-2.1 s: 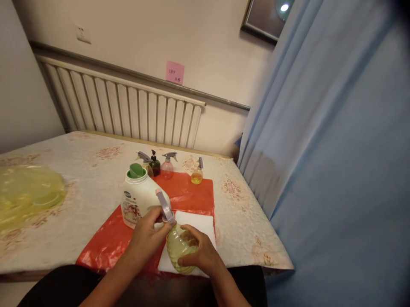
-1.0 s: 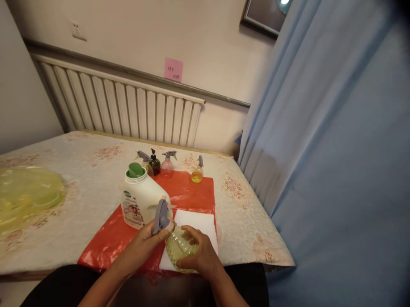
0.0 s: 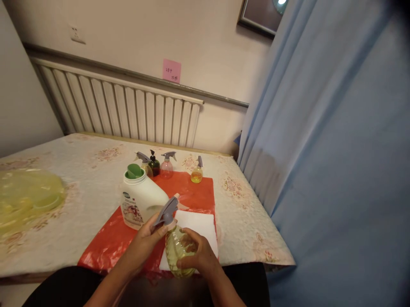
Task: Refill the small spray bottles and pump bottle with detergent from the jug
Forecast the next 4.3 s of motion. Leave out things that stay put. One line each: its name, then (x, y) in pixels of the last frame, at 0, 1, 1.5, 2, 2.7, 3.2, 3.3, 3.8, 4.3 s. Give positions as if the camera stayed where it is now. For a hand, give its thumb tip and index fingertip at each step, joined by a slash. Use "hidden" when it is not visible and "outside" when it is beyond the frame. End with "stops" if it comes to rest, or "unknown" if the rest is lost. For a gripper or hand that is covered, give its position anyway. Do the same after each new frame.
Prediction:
left hand: (172, 222)/(173, 208) (175, 218)/(179, 212) (175, 221)/(178, 218) unknown
right hand: (175, 268)/(179, 230) (177, 268)/(180, 231) (178, 268)/(180, 232) (179, 270)/(177, 233) (180, 269)/(179, 232) (180, 268)/(178, 233) (179, 269)/(178, 234) (181, 270)/(178, 234) (184, 267)/(182, 235)

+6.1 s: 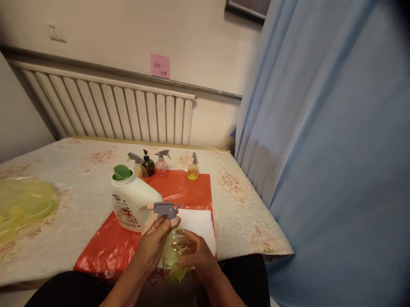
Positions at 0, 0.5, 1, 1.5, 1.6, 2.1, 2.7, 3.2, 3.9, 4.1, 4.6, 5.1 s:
yellow spray bottle with pink trigger: (176, 252) (177, 250) (177, 251) (179, 248) (180, 248) (179, 249) (179, 249) (180, 248) (184, 230) (184, 229) (182, 232) (184, 233)
left hand: (171, 218)/(171, 215) (175, 218)/(174, 215) (176, 217)/(175, 214) (174, 217)/(175, 214) (178, 217)/(176, 214) (179, 218)/(177, 210) (175, 217)/(175, 211) (174, 217)/(175, 213) (184, 215)/(184, 211) (183, 217)/(184, 213) (185, 224)/(186, 215) (188, 225)/(188, 214)
right hand: (176, 269)/(174, 236) (176, 266)/(174, 234) (175, 266)/(173, 234) (175, 264)/(177, 230) (174, 264)/(178, 230) (176, 263)/(179, 230) (176, 264)/(178, 230) (175, 262)/(178, 229) (179, 243)/(184, 214) (181, 240)/(187, 211) (181, 221)/(178, 215) (180, 222)/(186, 215)

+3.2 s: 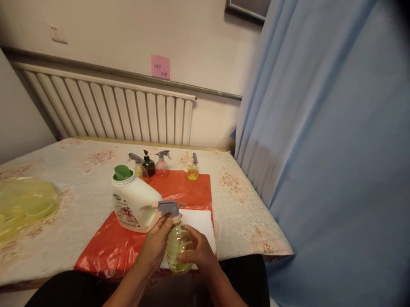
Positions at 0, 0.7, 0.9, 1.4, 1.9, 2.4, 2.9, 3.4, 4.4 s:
yellow spray bottle with pink trigger: (179, 247) (184, 230) (184, 229) (182, 232) (184, 233) (182, 233) (183, 232) stops
left hand: (174, 216)/(175, 213) (184, 215)/(184, 210) (183, 217)/(184, 213) (185, 224)/(186, 215) (188, 225)/(188, 214) (187, 225)/(188, 214) (187, 224)/(187, 213) (185, 226)/(185, 213) (187, 224)/(187, 216)
right hand: (175, 261)/(178, 229) (179, 243)/(183, 214) (181, 240)/(187, 211) (181, 220)/(178, 214) (180, 222)/(186, 215) (182, 222)/(182, 216) (181, 221)/(180, 214) (178, 220)/(184, 218) (181, 221)/(185, 217)

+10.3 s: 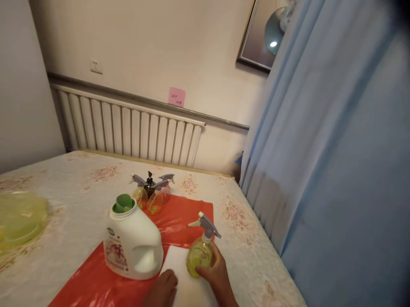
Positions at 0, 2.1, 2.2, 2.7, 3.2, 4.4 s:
yellow spray bottle body: (199, 258) outside outside outside outside outside
gray spray head with pale green trigger and tube: (208, 226) (194, 300) (193, 300) (180, 262) (176, 271) (95, 268)
right hand: (198, 267)/(204, 239) outside/(181, 294) outside/(180, 293) outside/(181, 288) outside/(182, 286) outside/(186, 279)

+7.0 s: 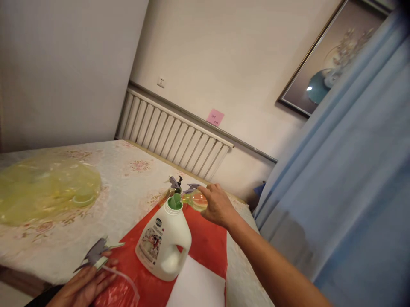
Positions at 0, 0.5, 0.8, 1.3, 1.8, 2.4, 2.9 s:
yellow spray bottle body: (198, 201) (198, 201) (198, 201) (198, 200) (197, 198) (195, 195) (192, 194)
right hand: (207, 209)/(196, 189) (208, 208)/(197, 189) (208, 207)/(197, 188) (208, 206)/(196, 187) (207, 204)/(194, 186) (204, 201)/(191, 184) (200, 200)/(188, 185)

